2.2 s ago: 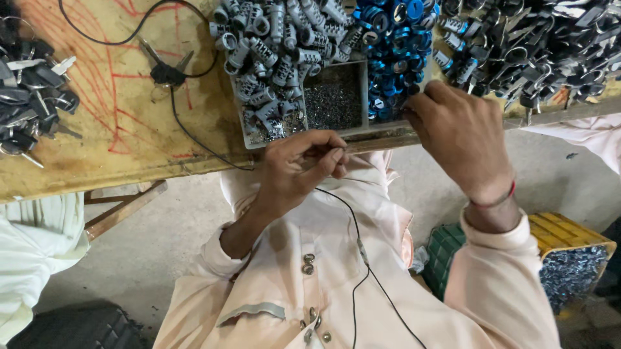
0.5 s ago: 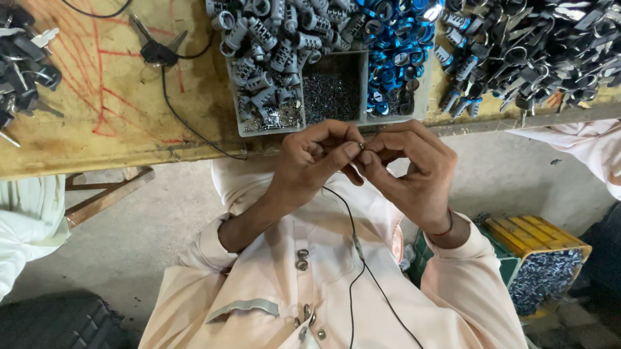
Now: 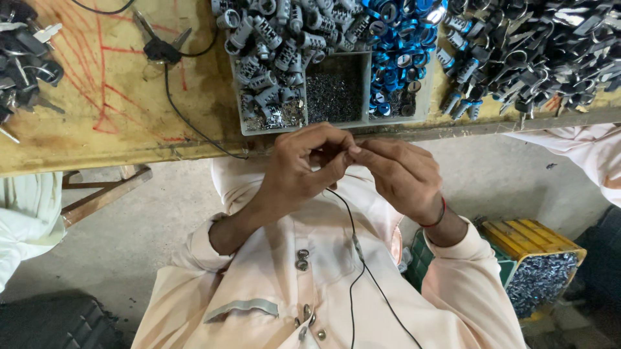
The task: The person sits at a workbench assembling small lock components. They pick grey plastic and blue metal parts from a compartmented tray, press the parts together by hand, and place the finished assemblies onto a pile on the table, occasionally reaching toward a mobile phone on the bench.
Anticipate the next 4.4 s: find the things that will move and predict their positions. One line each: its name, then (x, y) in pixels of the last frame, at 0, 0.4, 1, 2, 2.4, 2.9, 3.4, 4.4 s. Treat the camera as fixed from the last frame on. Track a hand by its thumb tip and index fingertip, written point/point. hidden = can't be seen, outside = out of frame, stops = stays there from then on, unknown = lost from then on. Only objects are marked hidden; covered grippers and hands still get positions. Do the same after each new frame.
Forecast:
bunch of keys with blue-capped lock cylinders: (464, 95) (464, 95) (464, 95) (464, 95) (464, 95) (464, 95) (464, 95) (520, 125)
blue metal lock cap: hidden hidden hidden hidden hidden (394, 130) (393, 137) (390, 152)
grey lock cylinder: hidden hidden (338, 28) (347, 131) (350, 167) (357, 150) (363, 150) (377, 150)
left hand: (348, 159)/(351, 154) (343, 170)/(348, 167) (347, 169)/(351, 161) (341, 148)/(337, 138) (348, 172)/(352, 159) (344, 167)/(358, 155) (348, 179)/(362, 162) (380, 157)/(395, 140)
right hand: (364, 159)/(359, 153) (324, 59)/(329, 45) (344, 39)/(346, 23) (351, 146)/(345, 127) (398, 95)/(408, 93) (401, 130)/(401, 118) (366, 173)/(369, 140) (584, 126)/(566, 117)

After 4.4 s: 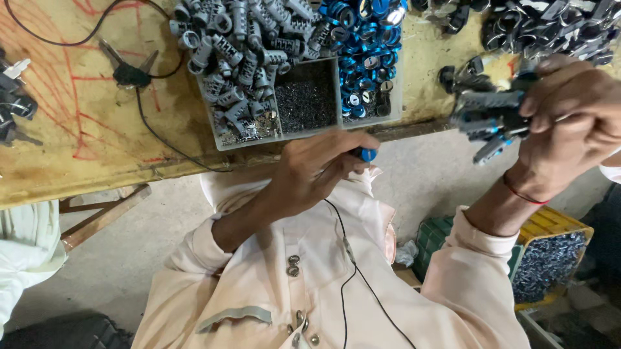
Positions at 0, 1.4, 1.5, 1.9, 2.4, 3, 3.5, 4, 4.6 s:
bunch of keys with blue-capped lock cylinders: (490, 116) (524, 146) (594, 138) (472, 47) stops
left hand: (360, 159)/(371, 141) (385, 169)/(377, 96) (358, 158)/(353, 96) (317, 158)/(324, 130) (322, 154)/(334, 143) (328, 160)/(334, 149) (315, 143)/(322, 133) (316, 138)/(324, 131) (318, 138)/(326, 131)
right hand: (556, 111)/(538, 103) (516, 131)/(552, 95) (584, 114)/outside (515, 48)/(511, 44) (508, 61)/(519, 48) (542, 47)/(535, 46) (498, 42)/(503, 21) (616, 31)/(617, 21) (437, 85)/(433, 63)

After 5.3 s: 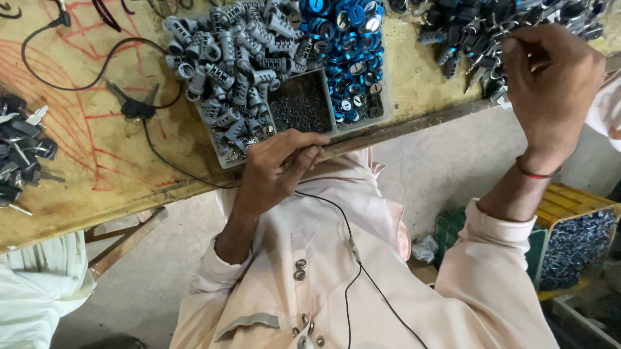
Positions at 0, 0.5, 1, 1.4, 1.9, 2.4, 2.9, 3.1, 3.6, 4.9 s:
left hand: (316, 148)/(320, 141) (262, 150)/(259, 141) (260, 155)/(263, 135) (267, 156)/(263, 148) (266, 151)/(266, 134) (303, 134)/(306, 124) (311, 133)/(312, 122) (313, 134)/(316, 123) (308, 129)/(305, 111) (314, 133)/(309, 123)
right hand: (536, 45)/(538, 46) (452, 86)/(453, 81) (316, 118)/(324, 111) (310, 117)/(320, 109) (319, 102)/(327, 98) (330, 117)/(330, 118) (329, 123)/(331, 118) (329, 132)/(330, 120) (327, 124)/(322, 114) (325, 118)/(319, 102)

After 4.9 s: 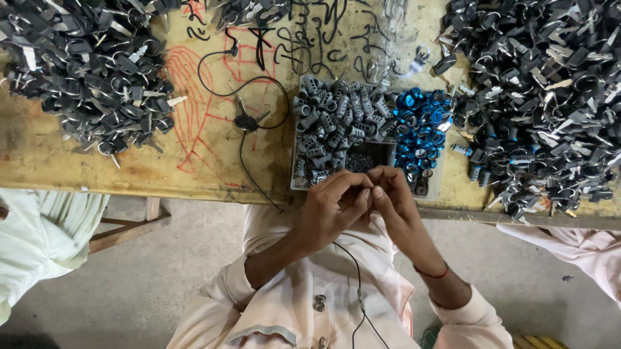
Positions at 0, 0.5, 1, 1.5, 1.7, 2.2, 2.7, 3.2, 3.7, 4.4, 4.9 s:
grey lock cylinder: hidden hidden hidden hidden hidden hidden hidden (369, 145) (369, 140) (384, 199) (374, 204)
small dark metal disc: hidden hidden hidden (372, 189) (373, 191) hidden hidden hidden (367, 204) hidden hidden
left hand: (368, 195)/(367, 186) (366, 196)/(368, 192) (368, 197)/(368, 191) (364, 190)/(370, 189) (366, 194)/(370, 190) (364, 200)/(370, 198) (360, 207)/(364, 207) (357, 205)/(360, 203) (358, 203)/(363, 200) (365, 205)/(357, 207) (372, 216)/(369, 202)
right hand: (379, 187)/(378, 173) (414, 185)/(425, 184) (422, 178)/(425, 176) (379, 195)/(382, 196) (381, 194)/(378, 197) (377, 202)/(378, 200) (407, 178)/(406, 168) (379, 153)/(384, 144) (375, 152)/(377, 140) (384, 214)/(370, 193) (378, 207)/(377, 187)

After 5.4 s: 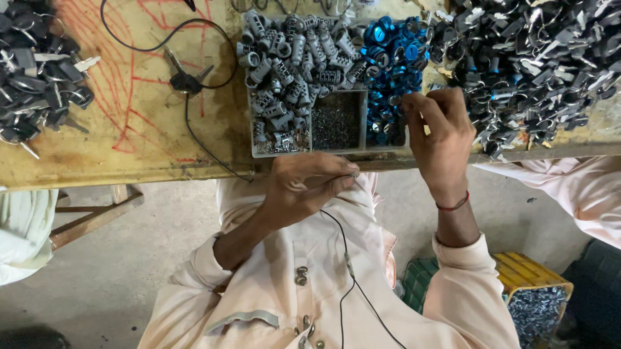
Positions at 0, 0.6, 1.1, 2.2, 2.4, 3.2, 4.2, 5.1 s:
bunch of keys with blue-capped lock cylinders: (487, 92) (487, 92) (487, 92) (487, 92) (487, 92) (487, 92) (507, 140) (535, 137)
blue metal lock cap: hidden (362, 173) hidden (352, 180) stops
left hand: (347, 180)/(350, 168) (342, 188)/(351, 175) (353, 195)/(363, 178) (346, 185)/(355, 172) stops
right hand: (404, 106)/(406, 99) (374, 177)/(371, 165) (361, 188)/(359, 163) (565, 140)/(573, 128) (543, 146)/(550, 133) (495, 134)/(494, 123) (534, 154)/(543, 149) (537, 153)/(551, 141)

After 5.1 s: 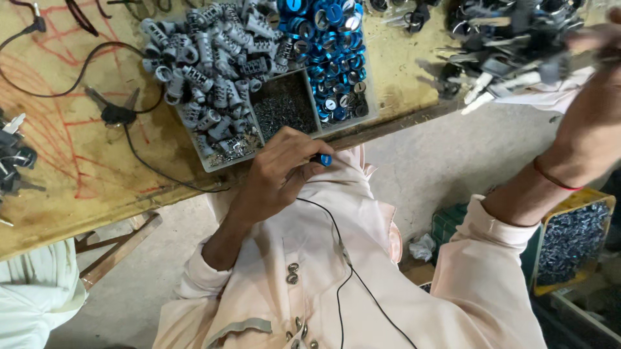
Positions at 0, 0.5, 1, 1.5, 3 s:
bunch of keys with blue-capped lock cylinders: (509, 63) (568, 75) (465, 126) (411, 141) hidden
blue metal lock cap: (325, 160) (335, 164) (387, 163) hidden hidden
left hand: (323, 168)/(325, 151) (333, 168)/(341, 154) (379, 169)/(390, 148) (372, 179)/(375, 158) (207, 171)/(190, 157)
right hand: (526, 77)/(540, 58) (551, 82)/(571, 52) (425, 164)/(409, 135) (401, 178)/(363, 149) (294, 134)/(292, 127)

